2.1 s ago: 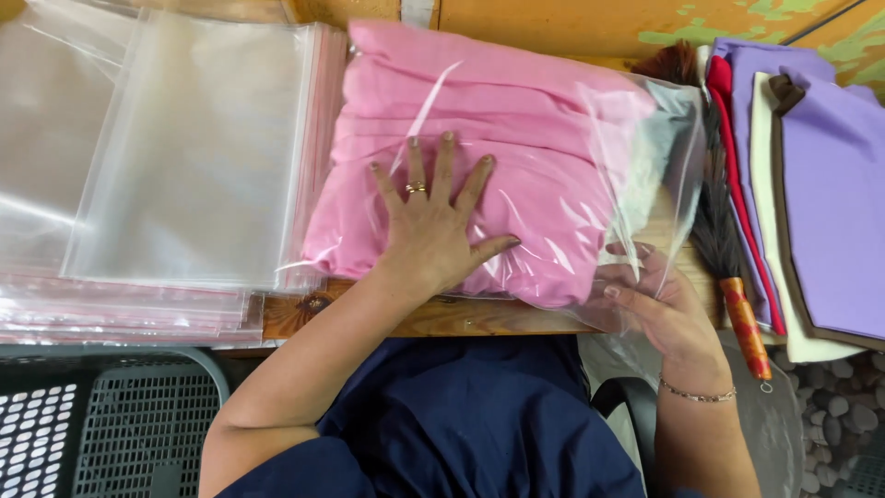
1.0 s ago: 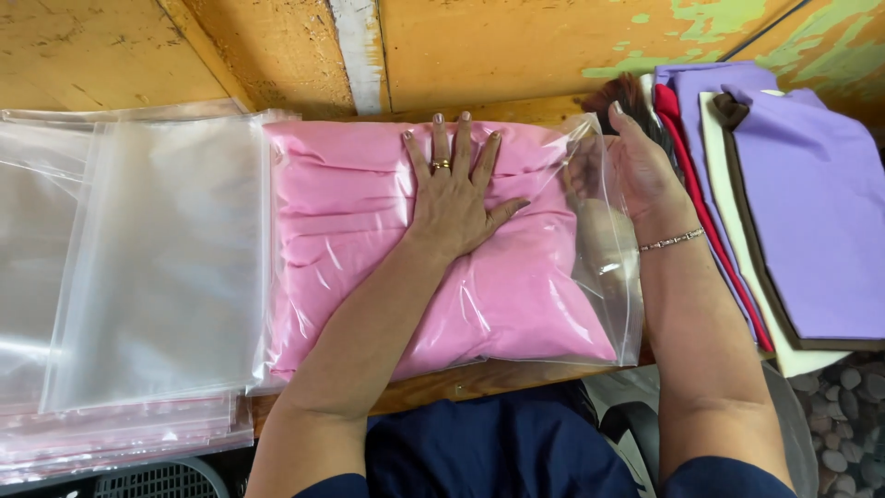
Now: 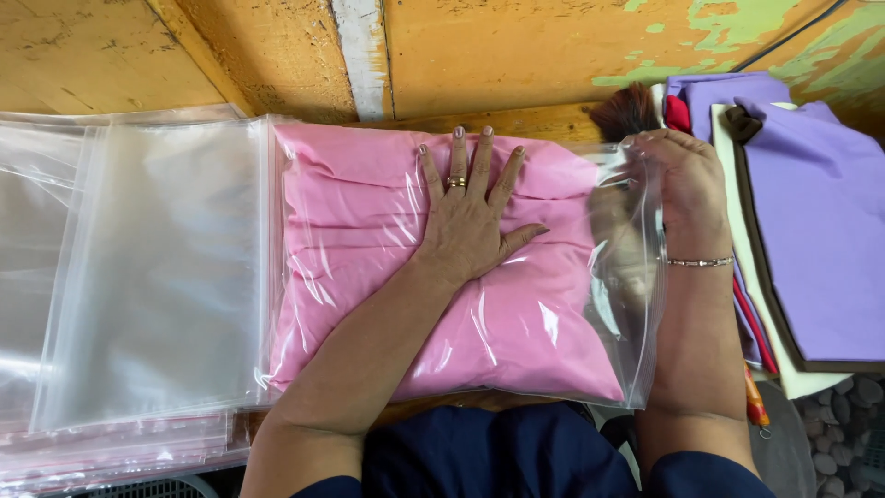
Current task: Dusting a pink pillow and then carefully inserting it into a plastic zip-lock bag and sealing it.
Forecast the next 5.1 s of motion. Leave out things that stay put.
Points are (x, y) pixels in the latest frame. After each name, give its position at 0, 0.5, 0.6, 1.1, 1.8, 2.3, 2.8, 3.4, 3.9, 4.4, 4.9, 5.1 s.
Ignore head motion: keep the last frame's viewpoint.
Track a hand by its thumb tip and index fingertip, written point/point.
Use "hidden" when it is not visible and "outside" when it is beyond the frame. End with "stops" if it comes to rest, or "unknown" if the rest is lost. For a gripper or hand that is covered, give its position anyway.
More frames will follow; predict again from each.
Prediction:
pink pillow: (440, 260) (448, 266) (448, 265) (457, 268) (430, 257) (427, 277) (418, 277) (423, 262) (427, 264) (425, 265) stops
clear plastic zip-lock bag: (463, 263) (472, 269) (472, 269) (479, 269) (454, 254) (454, 277) (446, 278) (442, 262) stops
left hand: (544, 230)/(522, 148) (557, 246)/(533, 156) (558, 249)/(536, 157) (557, 235)/(529, 150) (511, 188)/(474, 129) (501, 210)/(465, 151) (501, 191)/(457, 120) (514, 187)/(476, 112) (516, 213)/(479, 139) (514, 216)/(476, 147) (516, 209)/(477, 145) (515, 202)/(471, 134)
right hand: (637, 141)/(633, 142) (652, 154)/(666, 127) (650, 158)/(653, 129) (669, 141)/(684, 115) (642, 152)/(601, 166) (613, 162)/(607, 151) (627, 156)/(584, 163) (583, 161)/(546, 140) (615, 165)/(557, 171) (616, 331)/(603, 301) (584, 363)/(591, 375) (593, 364)/(584, 345)

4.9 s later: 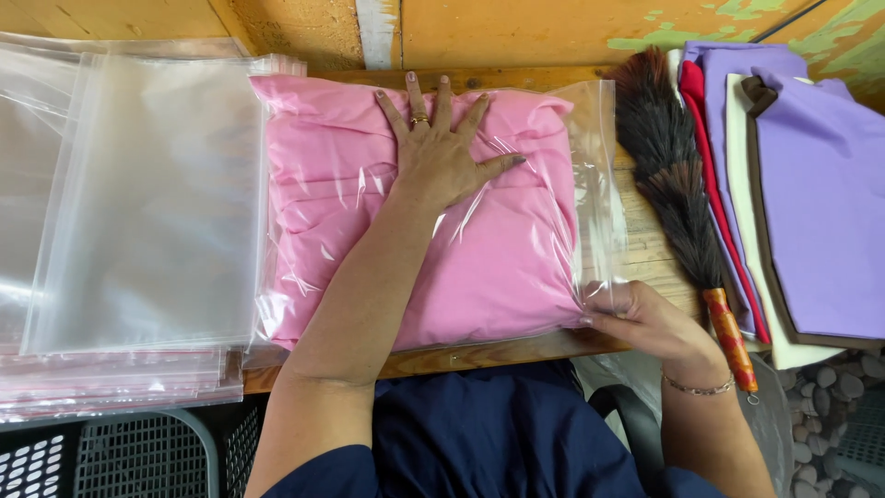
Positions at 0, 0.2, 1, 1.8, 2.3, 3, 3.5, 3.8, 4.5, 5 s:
pink pillow: (420, 213) (423, 215) (418, 208) (422, 216) (420, 222) (414, 222) (413, 227) (419, 226) (391, 277) (374, 262)
clear plastic zip-lock bag: (442, 213) (447, 213) (441, 210) (442, 219) (444, 224) (439, 225) (437, 229) (448, 225) (410, 265) (396, 250)
left hand: (522, 154)/(486, 91) (522, 147)/(481, 78) (548, 183)/(513, 106) (577, 290)/(583, 201) (568, 290)/(572, 207) (574, 299)/(568, 213) (596, 255)/(574, 179) (514, 121)/(480, 74) (453, 122)/(406, 68) (593, 211)/(548, 140)
right hand: (580, 317)/(586, 329) (588, 318)/(581, 300) (588, 329)/(591, 316) (575, 338)/(557, 341) (599, 322)/(588, 325) (644, 172)/(631, 188) (619, 161)/(621, 156) (500, 308)/(537, 214) (486, 369)/(481, 306) (605, 251)/(608, 234)

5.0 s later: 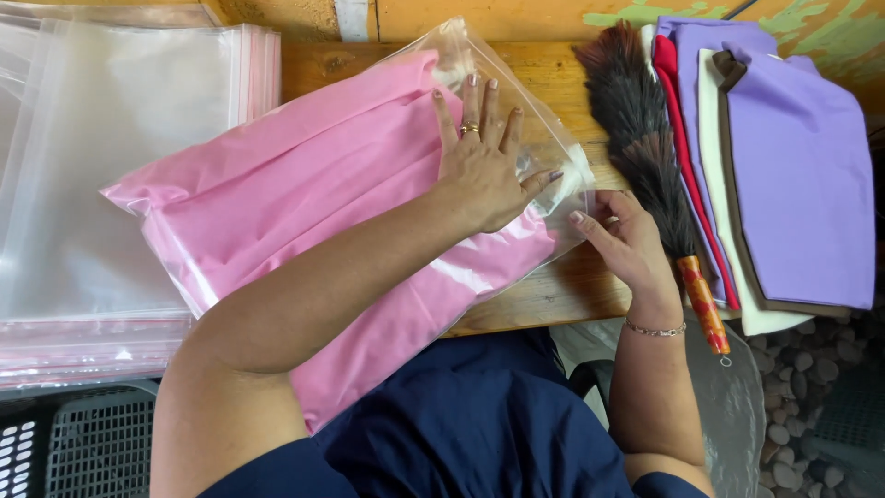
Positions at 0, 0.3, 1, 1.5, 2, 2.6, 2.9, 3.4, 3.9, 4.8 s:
pink pillow: (348, 228) (347, 221) (345, 209) (341, 208) (347, 218) (350, 220) (365, 225) (371, 229) (367, 220) (370, 212)
clear plastic zip-lock bag: (371, 216) (369, 209) (364, 200) (360, 197) (365, 208) (368, 209) (383, 217) (389, 219) (385, 212) (388, 204)
left hand: (562, 170)/(520, 104) (555, 183)/(517, 111) (534, 182)/(502, 126) (518, 172)/(502, 121) (480, 124)/(478, 108) (433, 59)/(390, 46) (456, 61)/(435, 100) (443, 74)/(422, 75) (454, 64)/(435, 77) (448, 38)/(438, 73)
right hand: (577, 215)/(582, 200) (583, 211)/(588, 209) (578, 210)/(589, 205) (460, 244)/(505, 176) (462, 256)/(510, 192) (463, 253)/(511, 195) (494, 284)/(524, 225) (524, 207)/(558, 161) (519, 235)/(542, 184) (516, 245)/(536, 191)

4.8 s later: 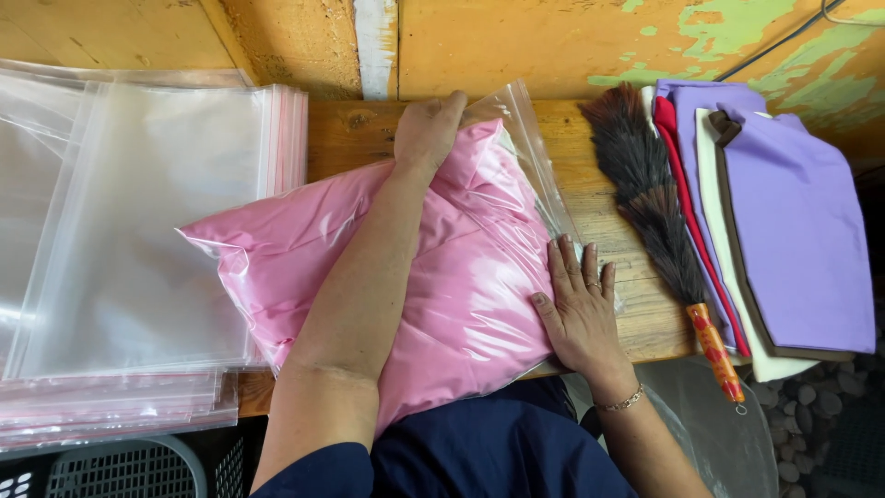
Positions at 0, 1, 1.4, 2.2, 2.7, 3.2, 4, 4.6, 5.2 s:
pink pillow: (390, 266) (387, 279) (385, 276) (387, 278) (394, 281) (394, 283) (400, 272) stops
left hand: (467, 106)/(455, 135) (518, 124)/(514, 118) (519, 115)/(522, 116) (514, 114)/(520, 115) (505, 115)/(513, 120) (507, 114)/(515, 119) (511, 120)/(517, 128) (514, 127)/(518, 122) (518, 130)/(518, 132)
right hand: (532, 297)/(550, 245) (528, 298)/(548, 246) (526, 297)/(547, 244) (528, 297)/(548, 246) (551, 301)/(576, 235) (519, 143)/(530, 113) (506, 137)/(516, 137) (513, 137)/(521, 138) (509, 145)/(523, 146)

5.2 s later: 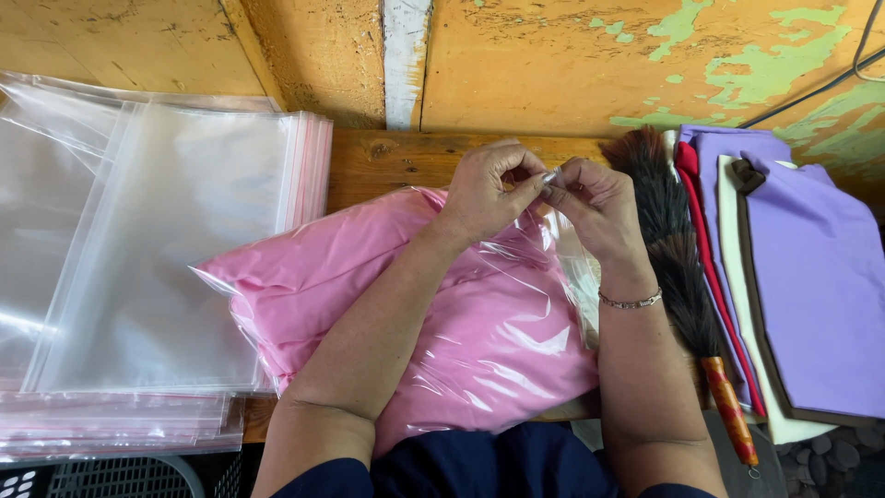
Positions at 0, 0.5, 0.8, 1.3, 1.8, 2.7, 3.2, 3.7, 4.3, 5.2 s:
left hand: (543, 179)/(543, 181) (538, 182)/(532, 158) (544, 198)/(544, 177) (536, 173)/(539, 170) (532, 165)/(532, 167) (531, 179)/(531, 172) (539, 189)/(538, 181) (539, 194)/(543, 182) (536, 186)/(537, 181) (532, 177)/(530, 173)

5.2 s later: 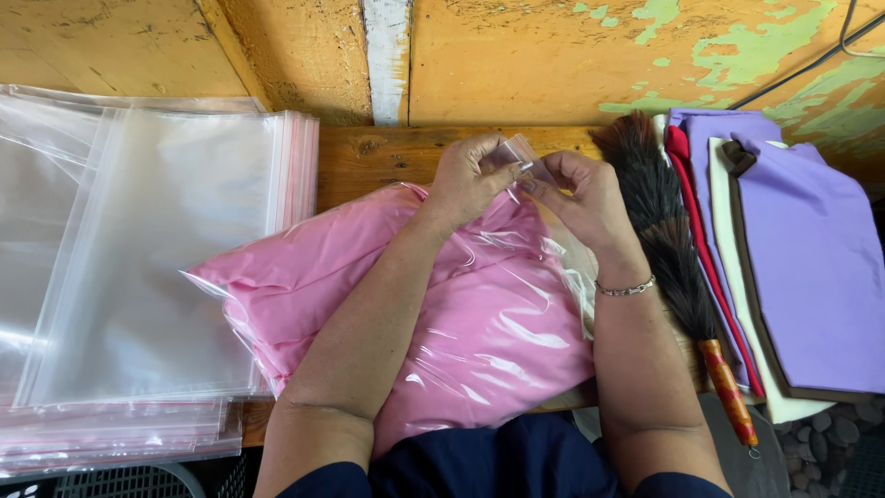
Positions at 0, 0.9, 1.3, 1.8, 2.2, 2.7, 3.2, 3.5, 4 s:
pink pillow: (409, 304) (406, 304) (409, 305) (407, 303) (399, 302) (401, 300) (395, 287) (417, 243) (412, 241)
clear plastic zip-lock bag: (425, 297) (421, 297) (424, 296) (423, 294) (416, 293) (419, 290) (414, 280) (431, 244) (426, 242)
left hand: (523, 167)/(520, 163) (528, 184)/(526, 170) (526, 177)/(526, 165) (522, 179)/(525, 168) (513, 171)/(513, 155) (554, 242)/(528, 200) (507, 291)/(524, 274) (523, 287)/(526, 268) (578, 287)/(566, 241)
right hand: (526, 184)/(530, 176) (529, 196)/(531, 191) (537, 206)/(538, 200) (572, 246)/(573, 244) (612, 311)/(617, 324) (609, 320)/(620, 319) (606, 333)/(623, 314) (586, 363)/(608, 340) (582, 354)/(592, 346)

